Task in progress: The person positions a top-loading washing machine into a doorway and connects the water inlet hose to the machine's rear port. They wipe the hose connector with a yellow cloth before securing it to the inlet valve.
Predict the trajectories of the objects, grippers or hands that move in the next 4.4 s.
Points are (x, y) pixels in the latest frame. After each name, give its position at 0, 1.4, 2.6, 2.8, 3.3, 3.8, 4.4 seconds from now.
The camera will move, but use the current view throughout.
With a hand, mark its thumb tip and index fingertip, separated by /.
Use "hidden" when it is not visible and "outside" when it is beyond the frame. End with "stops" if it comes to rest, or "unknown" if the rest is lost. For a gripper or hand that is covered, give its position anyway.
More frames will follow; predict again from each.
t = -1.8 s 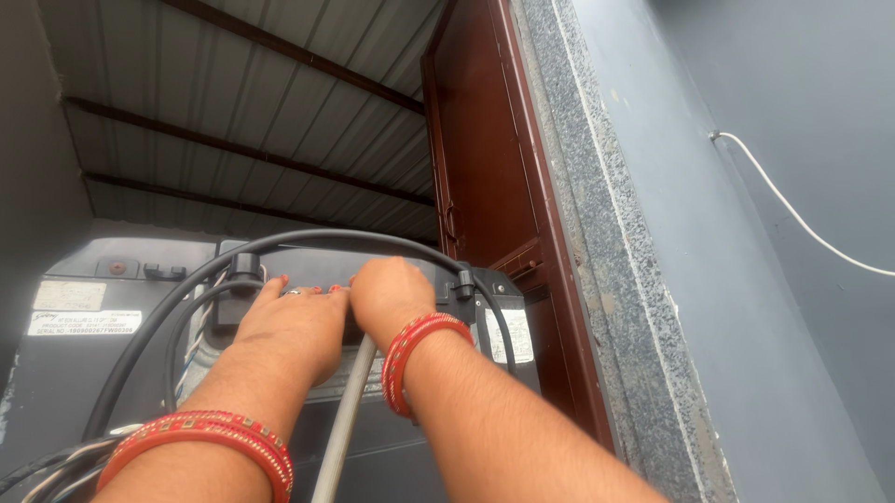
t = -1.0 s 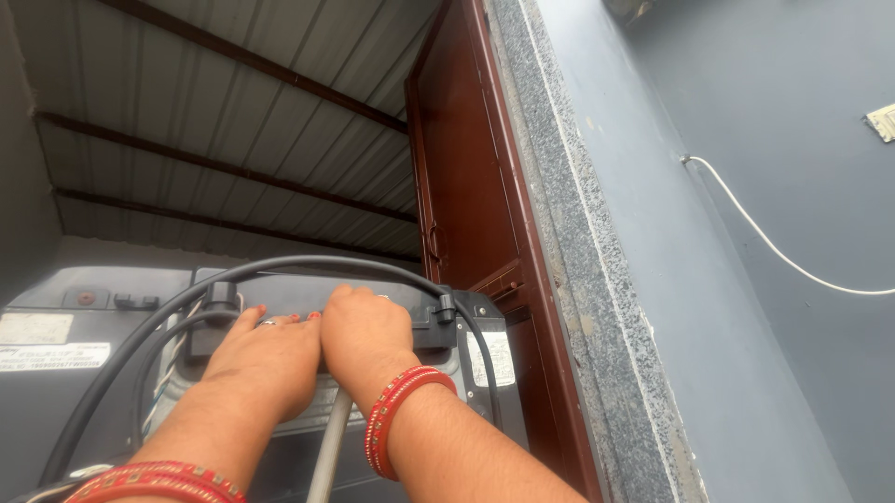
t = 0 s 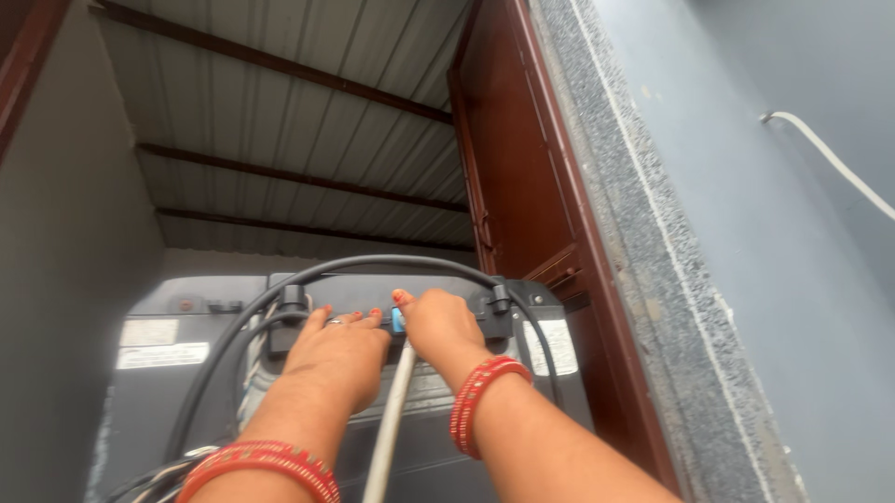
white water inlet hose with light blue connector: (394, 405) (432, 322) (405, 449) (403, 452) (410, 430) (432, 409) (428, 412)
left hand: (356, 360)/(378, 353) (475, 396)/(480, 351) (408, 377)/(420, 369) (400, 385)/(408, 366) (403, 378)/(414, 358) (412, 348)/(431, 314) (397, 386)/(443, 338)
right hand: (397, 292)/(417, 323) (492, 379)/(507, 350) (428, 410)/(419, 394) (426, 431)/(402, 405) (418, 397)/(425, 407) (423, 405)/(464, 422) (426, 406)/(472, 422)

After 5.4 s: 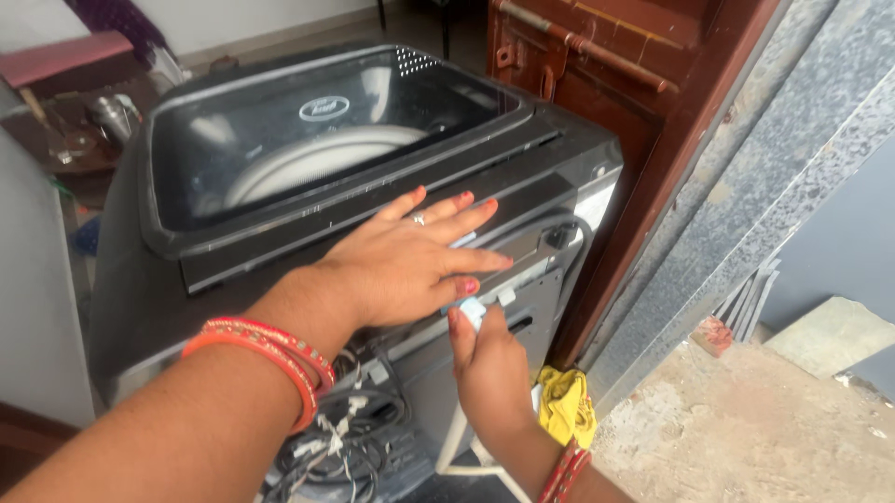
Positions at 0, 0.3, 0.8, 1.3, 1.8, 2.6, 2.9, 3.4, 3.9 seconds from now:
white water inlet hose with light blue connector: (457, 422) (474, 321) (472, 409) (450, 418) (427, 436) (426, 438) (424, 436) (440, 443) (443, 423)
left hand: (470, 290)/(509, 267) (478, 294)/(512, 272) (483, 296)/(513, 278) (491, 288)/(514, 273) (490, 281)/(508, 280) stops
right hand: (453, 316)/(475, 333) (451, 330)/(485, 311) (453, 331)/(484, 314) (467, 321)/(470, 344) (448, 343)/(488, 330) (458, 343)/(492, 319) (455, 338)/(490, 323) (476, 314)/(480, 345) (489, 310)/(473, 325)

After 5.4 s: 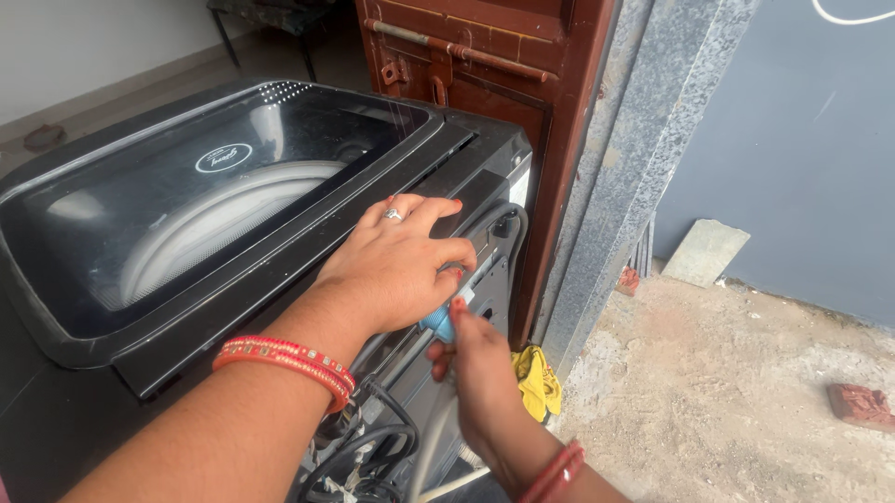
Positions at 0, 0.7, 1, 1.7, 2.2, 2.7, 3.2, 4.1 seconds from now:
white water inlet hose with light blue connector: (439, 416) (439, 415) (446, 425) (461, 423) (441, 435) (447, 414) (449, 410) (445, 417)
right hand: (452, 306)/(438, 323) (450, 309)/(450, 317) (427, 332)/(461, 310) (456, 288)/(446, 333) (424, 335)/(456, 310) (435, 332)/(455, 306) (445, 312)/(451, 324) (445, 309)/(456, 335)

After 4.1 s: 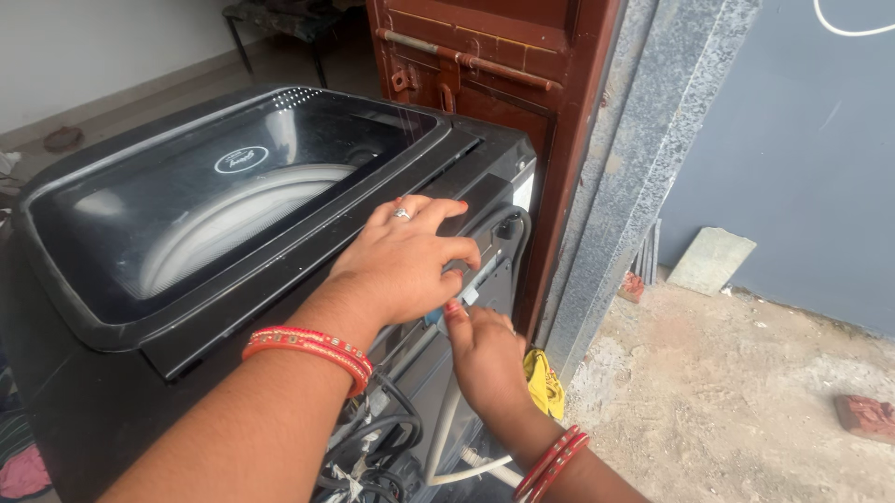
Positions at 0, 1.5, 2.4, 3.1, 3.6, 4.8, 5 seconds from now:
right hand: (449, 305)/(459, 332) (457, 322)/(478, 315) (438, 326)/(464, 321) (467, 295)/(458, 325) (442, 358)/(467, 304) (453, 302)/(450, 329) (447, 305)/(457, 325)

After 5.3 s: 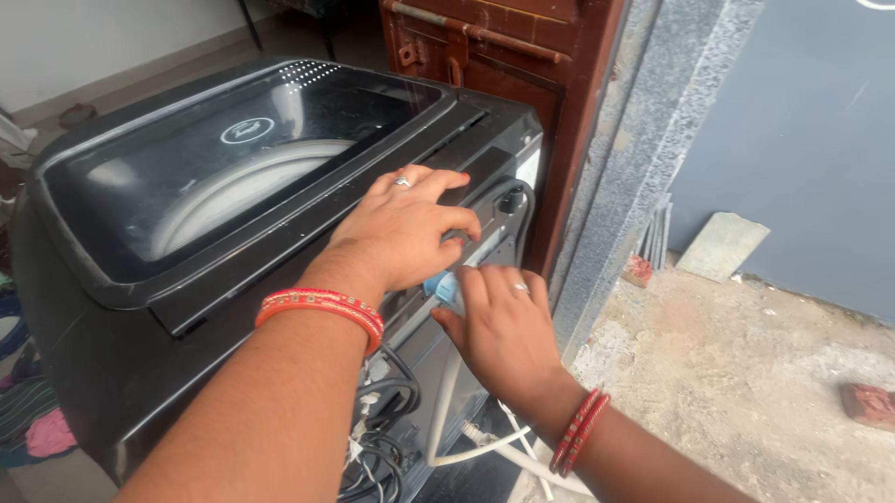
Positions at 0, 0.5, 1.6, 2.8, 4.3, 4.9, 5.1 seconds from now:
white water inlet hose with light blue connector: (446, 388) (445, 391) (453, 370) (454, 374) stops
right hand: (435, 310)/(464, 276) (439, 302)/(461, 298) (475, 265)/(443, 302) (440, 294)/(472, 290) (449, 311)/(473, 291) (435, 297)/(470, 293) (444, 280)/(459, 313)

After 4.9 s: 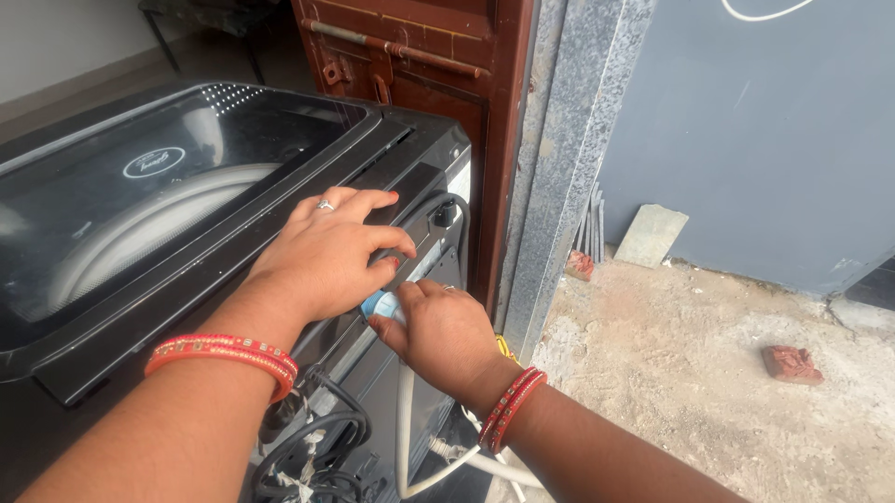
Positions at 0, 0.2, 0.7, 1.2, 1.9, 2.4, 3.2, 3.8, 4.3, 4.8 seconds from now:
right hand: (372, 321)/(409, 311) (380, 302)/(401, 332) (384, 297)/(397, 312) (386, 343)/(390, 292) (381, 332)/(406, 306) (376, 330)/(406, 308) (371, 312)/(400, 342) (373, 346)/(413, 281) (404, 329)/(407, 326) (388, 333)/(397, 316)

